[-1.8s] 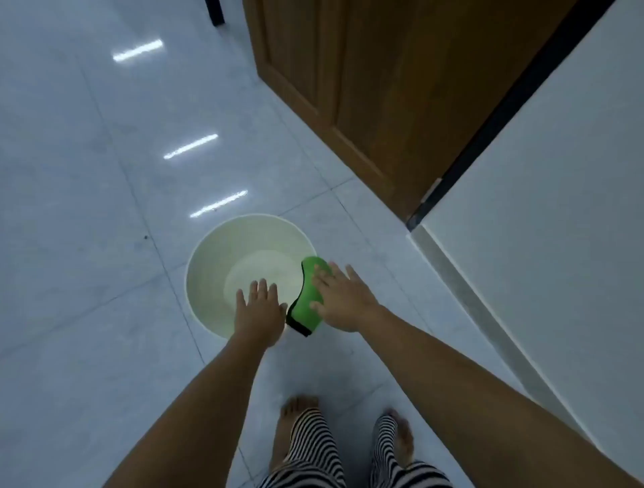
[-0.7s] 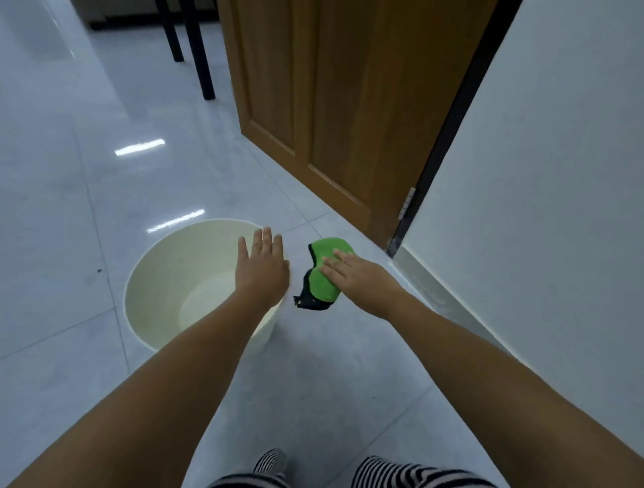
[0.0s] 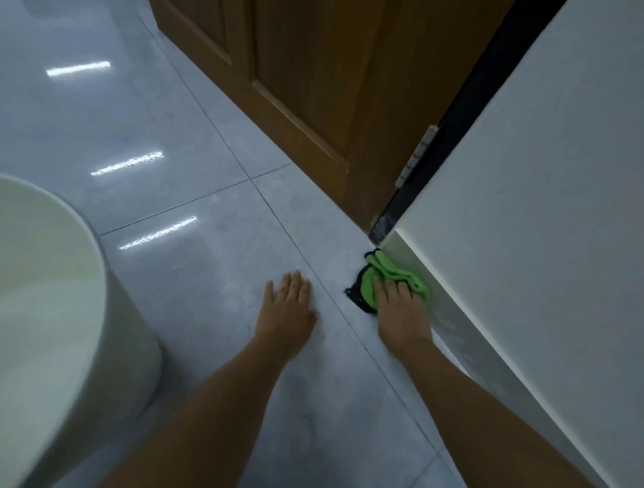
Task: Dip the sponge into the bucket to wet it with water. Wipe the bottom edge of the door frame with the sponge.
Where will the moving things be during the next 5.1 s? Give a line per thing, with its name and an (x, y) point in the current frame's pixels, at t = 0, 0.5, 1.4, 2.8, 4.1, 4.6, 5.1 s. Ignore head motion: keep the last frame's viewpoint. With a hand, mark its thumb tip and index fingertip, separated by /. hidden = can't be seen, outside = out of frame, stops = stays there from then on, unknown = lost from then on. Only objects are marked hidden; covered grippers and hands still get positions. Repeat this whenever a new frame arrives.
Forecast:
green cleaning cloth with black trim: (384, 279) (407, 324) (387, 245) (366, 233) (443, 352) (404, 298) (400, 294)
left hand: (316, 303)/(305, 272) (315, 315)/(301, 287) stops
right hand: (388, 314)/(381, 283) (406, 352)/(411, 327) (365, 268)/(368, 251) (384, 263)/(373, 245) (453, 406)/(451, 367) (411, 349)/(411, 313) (413, 339)/(410, 302)

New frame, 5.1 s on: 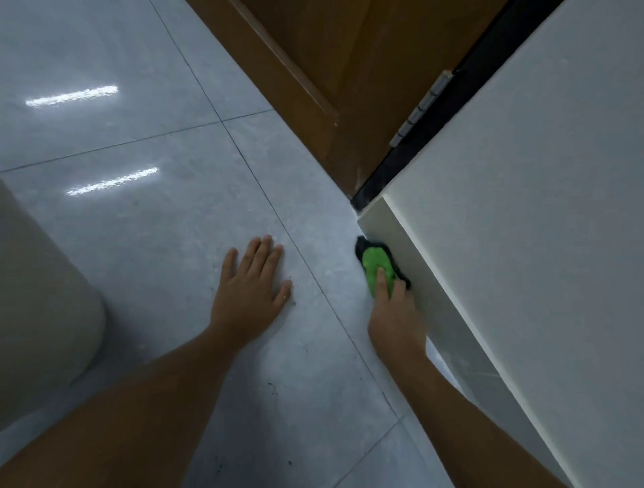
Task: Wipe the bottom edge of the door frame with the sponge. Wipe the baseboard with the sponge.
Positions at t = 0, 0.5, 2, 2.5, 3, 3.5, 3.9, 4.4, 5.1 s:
green cleaning cloth with black trim: (378, 265) (352, 254) (363, 244) (403, 305) (355, 230) (395, 297) (420, 282) (396, 262) (432, 361)
left hand: (287, 281)/(275, 248) (288, 279)/(275, 245) (288, 281)/(276, 248) (289, 284)/(277, 251) (288, 280)/(275, 246) (289, 280)/(275, 245) (323, 332)/(312, 290) (324, 353)/(310, 314) (323, 355)/(309, 314)
right hand: (387, 312)/(388, 274) (368, 278)/(367, 256) (365, 277)/(368, 251) (402, 349)/(408, 317) (357, 263)/(359, 233) (409, 340)/(397, 308) (406, 312)/(399, 279) (395, 296)/(377, 261) (439, 405)/(437, 369)

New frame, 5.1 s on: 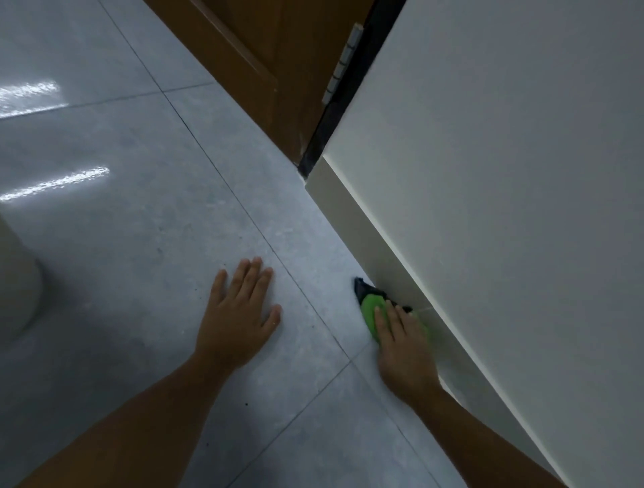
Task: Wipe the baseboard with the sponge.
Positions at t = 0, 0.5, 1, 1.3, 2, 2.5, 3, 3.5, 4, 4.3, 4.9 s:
green cleaning cloth with black trim: (378, 308) (403, 331) (340, 245) (361, 275) (394, 323) (370, 291) (348, 260) (359, 280) (309, 201) (332, 235) (477, 386)
left hand: (275, 307)/(261, 272) (275, 306)/(262, 271) (276, 306)/(263, 270) (275, 306)/(263, 272) (277, 305)/(264, 270) (276, 305)/(264, 270) (276, 306)/(264, 270) (275, 305)/(263, 272) (276, 305)/(264, 270) (273, 306)/(262, 273) (317, 388)/(303, 356)
right hand: (385, 344)/(384, 315) (404, 375)/(400, 343) (343, 276)/(339, 242) (361, 307)/(359, 278) (400, 356)/(394, 326) (373, 331)/(367, 297) (355, 294)/(351, 267) (371, 320)/(366, 291) (315, 238)/(311, 204) (337, 274)/(335, 242) (481, 424)/(457, 377)

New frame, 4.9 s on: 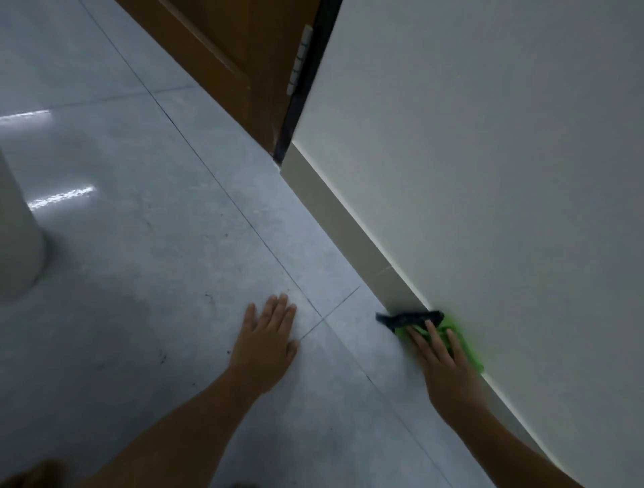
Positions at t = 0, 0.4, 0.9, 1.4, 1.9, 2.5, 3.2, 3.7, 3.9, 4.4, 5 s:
green cleaning cloth with black trim: (433, 332) (371, 261) (433, 359) (372, 302) (380, 311) (380, 307) (386, 318) (395, 331) (447, 396) (367, 294) (391, 324)
left hand: (292, 341)/(281, 318) (300, 337)/(283, 310) (299, 337)/(281, 311) (299, 343)/(287, 307) (300, 343)/(287, 307) (301, 342)/(288, 307) (301, 343)/(288, 306) (300, 343)/(286, 308) (301, 343)/(286, 307) (309, 340)/(292, 301) (335, 353)/(322, 317)
right hand: (437, 364)/(416, 326) (362, 287)/(353, 259) (443, 403)/(428, 366) (370, 340)/(371, 304) (378, 339)/(382, 307) (393, 343)/(392, 319) (402, 363)/(389, 321) (411, 370)/(395, 334) (466, 440)/(453, 401) (376, 333)/(371, 300) (395, 360)/(390, 332)

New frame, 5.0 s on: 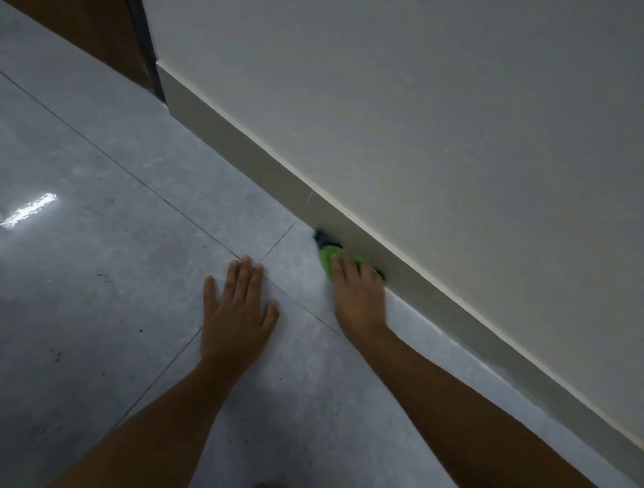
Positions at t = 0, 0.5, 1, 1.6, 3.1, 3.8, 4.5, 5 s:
green cleaning cloth with black trim: (336, 257) (434, 336) (304, 232) (317, 268) (401, 310) (426, 329) (395, 278) (387, 283)
left hand: (273, 301)/(253, 267) (271, 302)/(252, 269) (267, 298)/(252, 268) (249, 301)/(247, 272) (251, 299)/(247, 272) (251, 300)/(245, 276) (289, 344)/(271, 307) (332, 369)/(305, 326)
right hand: (346, 293)/(338, 265) (456, 374)/(442, 339) (313, 263)/(306, 231) (325, 296)/(312, 274) (406, 339)/(403, 311) (429, 358)/(430, 328) (403, 309)/(387, 294) (402, 324)/(380, 296)

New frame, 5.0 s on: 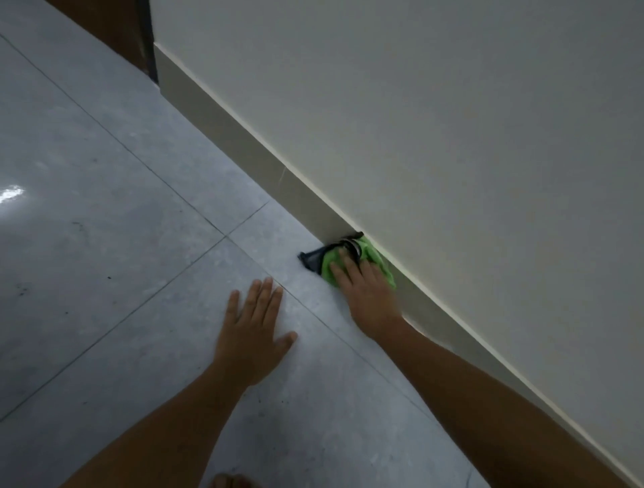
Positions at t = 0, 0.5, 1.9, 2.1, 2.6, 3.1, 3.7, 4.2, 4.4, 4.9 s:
green cleaning cloth with black trim: (347, 259) (431, 350) (355, 279) (446, 363) (408, 326) (362, 286) (413, 331) (477, 373) (452, 350) (521, 436)
left hand: (291, 333)/(270, 294) (289, 327)/(268, 290) (283, 326)/(267, 293) (282, 325)/(269, 293) (284, 326)/(269, 293) (284, 321)/(269, 283) (338, 355)/(321, 318) (328, 345)/(320, 319) stops
right hand: (359, 296)/(341, 271) (432, 373)/(434, 345) (361, 311)/(353, 281) (442, 384)/(444, 350) (405, 362)/(401, 325) (373, 321)/(361, 285) (421, 370)/(409, 330) (497, 411)/(480, 389) (466, 384)/(450, 363) (528, 464)/(516, 428)

